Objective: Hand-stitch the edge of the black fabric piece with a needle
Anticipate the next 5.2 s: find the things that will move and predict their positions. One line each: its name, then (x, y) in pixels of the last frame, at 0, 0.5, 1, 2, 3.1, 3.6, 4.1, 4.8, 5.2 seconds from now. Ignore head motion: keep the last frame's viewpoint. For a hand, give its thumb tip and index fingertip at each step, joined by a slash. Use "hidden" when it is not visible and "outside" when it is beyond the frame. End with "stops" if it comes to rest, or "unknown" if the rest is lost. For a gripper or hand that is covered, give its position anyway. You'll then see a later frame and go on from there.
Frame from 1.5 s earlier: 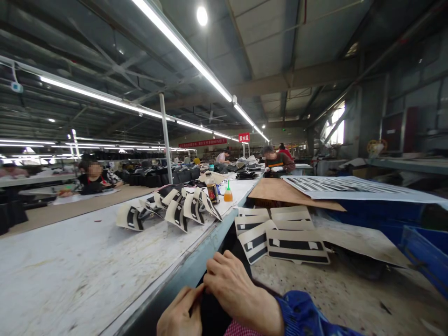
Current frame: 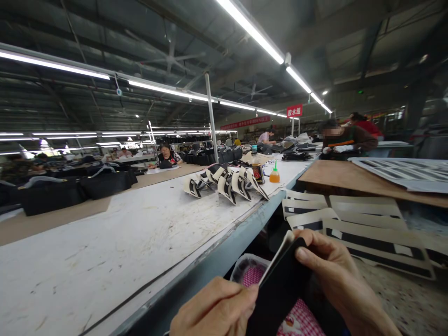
black fabric piece with cream backing: (280, 287) (284, 293) (287, 297) (283, 300) (296, 307) (303, 310) (299, 313) (305, 314) (300, 310)
right hand: (295, 251)/(304, 264) (296, 248)/(307, 260) (295, 249)/(306, 260) (290, 273)/(286, 278) (287, 270)/(292, 278) (289, 277)/(298, 290) (285, 279)/(299, 288) (333, 268)/(322, 296) (349, 236)/(336, 240)

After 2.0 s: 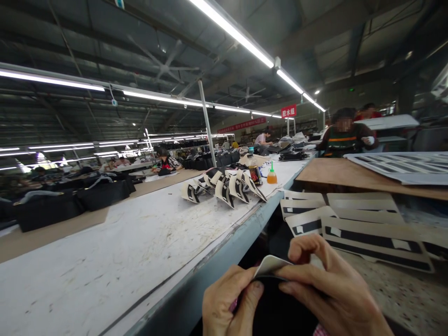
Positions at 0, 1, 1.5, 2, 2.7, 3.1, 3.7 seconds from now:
black fabric piece with cream backing: (274, 303) (287, 310) (294, 312) (291, 315) (296, 317) (293, 313) (297, 325)
left hand: (256, 280)/(270, 278) (265, 299)/(271, 274) unknown
right hand: (281, 276)/(277, 281) (277, 273)/(282, 281) (280, 280)/(289, 293) (277, 282)/(291, 290) (321, 269)/(313, 297) (337, 235)/(326, 239) (284, 295)/(278, 280)

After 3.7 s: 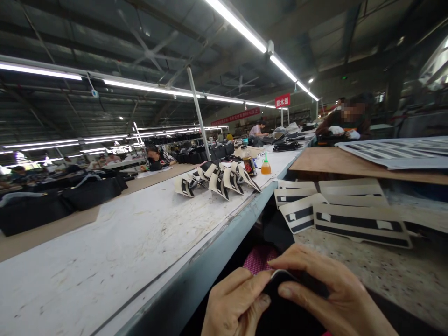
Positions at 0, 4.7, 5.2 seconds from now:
right hand: (275, 283)/(269, 269) outside (403, 281)/(396, 264)

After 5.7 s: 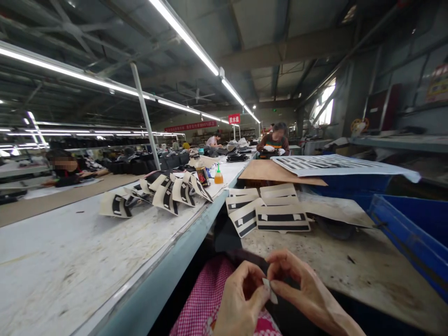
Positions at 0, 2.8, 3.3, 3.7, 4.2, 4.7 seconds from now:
small white scrap: (270, 291) hidden (266, 289) (258, 273) hidden hidden

